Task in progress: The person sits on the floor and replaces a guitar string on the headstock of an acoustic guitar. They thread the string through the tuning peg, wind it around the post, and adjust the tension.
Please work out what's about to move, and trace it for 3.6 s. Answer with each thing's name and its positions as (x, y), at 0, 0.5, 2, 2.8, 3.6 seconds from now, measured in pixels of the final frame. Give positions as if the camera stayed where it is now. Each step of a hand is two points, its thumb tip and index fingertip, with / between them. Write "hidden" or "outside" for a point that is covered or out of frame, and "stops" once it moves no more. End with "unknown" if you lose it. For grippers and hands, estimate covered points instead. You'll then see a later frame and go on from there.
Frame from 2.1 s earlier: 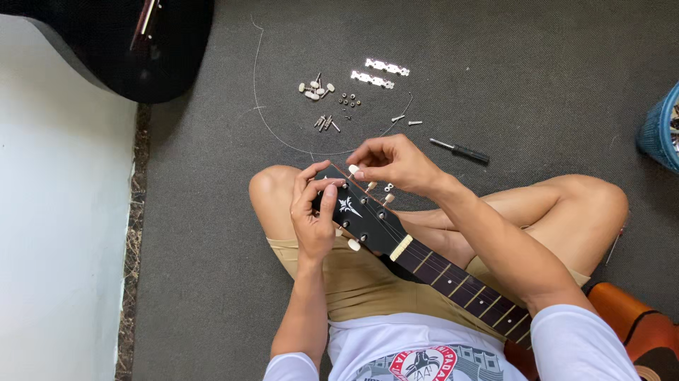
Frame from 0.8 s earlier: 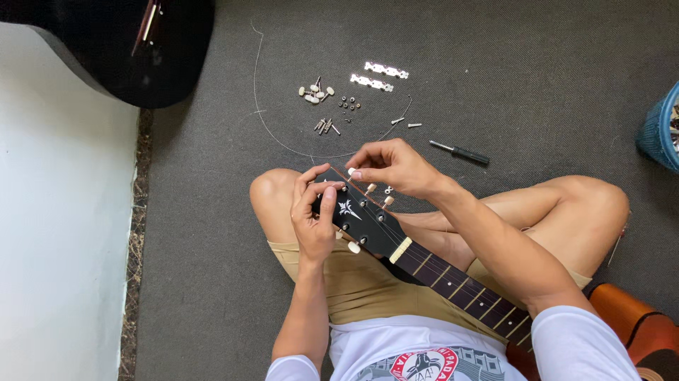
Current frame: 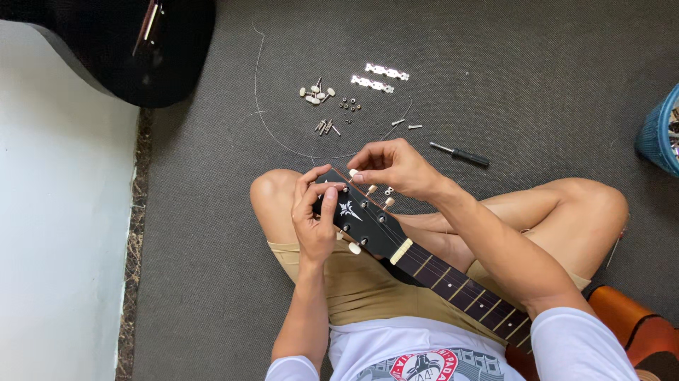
left hand: (331, 188)/(342, 185) (331, 188)/(342, 186) (293, 199)/(327, 175) (315, 190)/(335, 180) (316, 189)/(336, 181)

